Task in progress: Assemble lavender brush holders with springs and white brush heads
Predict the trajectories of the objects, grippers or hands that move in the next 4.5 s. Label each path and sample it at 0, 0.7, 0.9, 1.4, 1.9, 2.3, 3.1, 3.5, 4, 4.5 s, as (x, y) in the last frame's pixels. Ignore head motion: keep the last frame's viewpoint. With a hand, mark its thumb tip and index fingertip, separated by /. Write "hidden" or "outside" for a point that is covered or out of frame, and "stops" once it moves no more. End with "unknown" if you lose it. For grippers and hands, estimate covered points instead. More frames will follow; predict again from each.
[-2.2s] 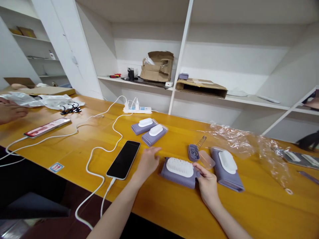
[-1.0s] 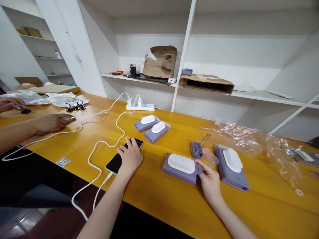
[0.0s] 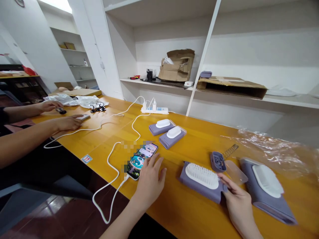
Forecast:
lavender brush holder with white brush head: (201, 182) (201, 180) (207, 182) (209, 185) (202, 185) (201, 182) (209, 197) (209, 198) (203, 194) (202, 192)
left hand: (164, 168)/(165, 158) (184, 162)/(193, 162) (189, 168)/(195, 163) (189, 172)/(196, 171) (180, 173)/(189, 176) (181, 174)/(194, 162) (190, 192)/(201, 166) (193, 191)/(205, 174) (180, 185)/(204, 175) (183, 180)/(193, 157)
right hand: (218, 186)/(215, 175) (218, 186)/(215, 174) (219, 186)/(218, 173) (215, 190)/(212, 176) (214, 188)/(212, 176) (214, 192)/(208, 189) (215, 203)/(217, 202) (210, 199)/(208, 197) (212, 198)/(209, 201) (219, 200)/(216, 201)

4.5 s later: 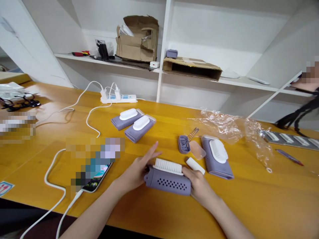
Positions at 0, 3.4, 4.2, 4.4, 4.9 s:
left hand: (150, 172)/(158, 146) (92, 190)/(92, 169) (82, 180)/(75, 162) (93, 184)/(82, 160) (95, 182)/(82, 155)

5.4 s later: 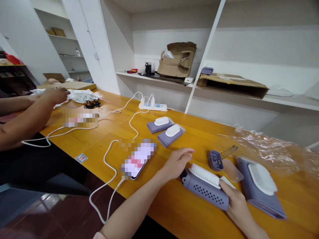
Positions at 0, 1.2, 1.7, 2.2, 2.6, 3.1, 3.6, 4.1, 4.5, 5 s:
left hand: (192, 154)/(199, 152) (190, 178)/(208, 168) (192, 182)/(207, 172) (194, 173)/(203, 161) (196, 177)/(206, 166) (199, 182)/(207, 173) (185, 170)/(188, 167) (191, 178)/(199, 181) (193, 178)/(203, 178) (190, 183)/(194, 182)
right hand: (220, 189)/(212, 182) (219, 190)/(214, 191) (217, 192)/(212, 193) (217, 188)/(216, 195) (216, 194)/(217, 200) (214, 194)/(208, 193) (217, 190)/(220, 196) (216, 191)/(215, 192) (216, 192)/(216, 195) (219, 196)/(216, 199)

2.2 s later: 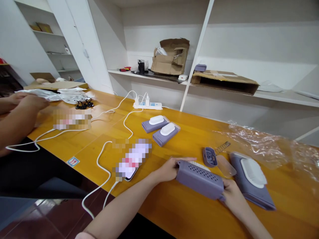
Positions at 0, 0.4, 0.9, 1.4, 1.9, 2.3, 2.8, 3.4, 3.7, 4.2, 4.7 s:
left hand: (187, 171)/(197, 159) (190, 175)/(199, 164) (192, 180)/(200, 171) (179, 169)/(183, 165) (185, 176)/(193, 179) (187, 176)/(196, 176) (184, 181)/(188, 179) (184, 178)/(198, 176) (183, 178)/(195, 177) (183, 177)/(192, 175) (183, 177)/(192, 177)
right hand: (210, 185)/(209, 192) (210, 190)/(210, 196) (208, 190)/(202, 190) (210, 187)/(213, 192) (209, 187)/(208, 189) (209, 188)/(209, 191) (212, 192)/(209, 195) (210, 189)/(212, 195) (210, 190)/(211, 194) (210, 189)/(207, 190) unknown

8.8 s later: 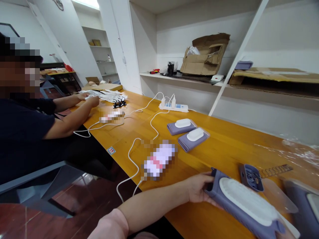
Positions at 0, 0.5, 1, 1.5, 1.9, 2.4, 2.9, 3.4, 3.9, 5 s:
lavender brush holder with white brush head: (244, 204) (227, 182) (230, 188) (234, 194) (236, 203) (216, 182) (218, 185) (227, 193) (234, 198) (239, 196)
left hand: (223, 185)/(227, 178) (207, 165)/(215, 169) (208, 169)/(216, 172) (210, 166)/(221, 175) (215, 172)/(226, 183) (206, 164)/(209, 166) (208, 164)/(209, 167) (213, 167)/(214, 170) (220, 183)/(219, 174) (214, 171)/(210, 165)
right hand: (259, 202)/(248, 187) (266, 198)/(254, 182) (268, 200)/(260, 186) (251, 208)/(247, 184) (250, 210)/(249, 194) (295, 214)/(274, 195) (277, 223)/(272, 211) (267, 215)/(262, 195) (264, 207)/(250, 187) (267, 207)/(258, 185)

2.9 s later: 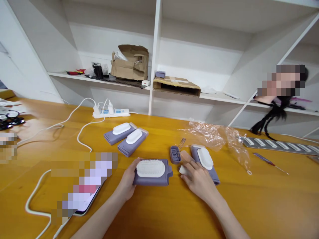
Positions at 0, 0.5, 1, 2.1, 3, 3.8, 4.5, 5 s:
lavender brush holder with white brush head: (152, 171) (155, 174) (160, 175) (162, 171) (159, 175) (159, 172) (159, 179) (158, 181)
left hand: (141, 157)/(145, 159) (143, 159)/(147, 160) (150, 169)/(151, 162) (144, 162)/(142, 158) (148, 165)/(146, 169) (149, 163)/(148, 169) (150, 166)/(146, 174) (148, 164)/(150, 173)
right hand: (184, 174)/(182, 168) (176, 174)/(174, 162) (174, 170)/(169, 160) (176, 168)/(173, 156) unknown

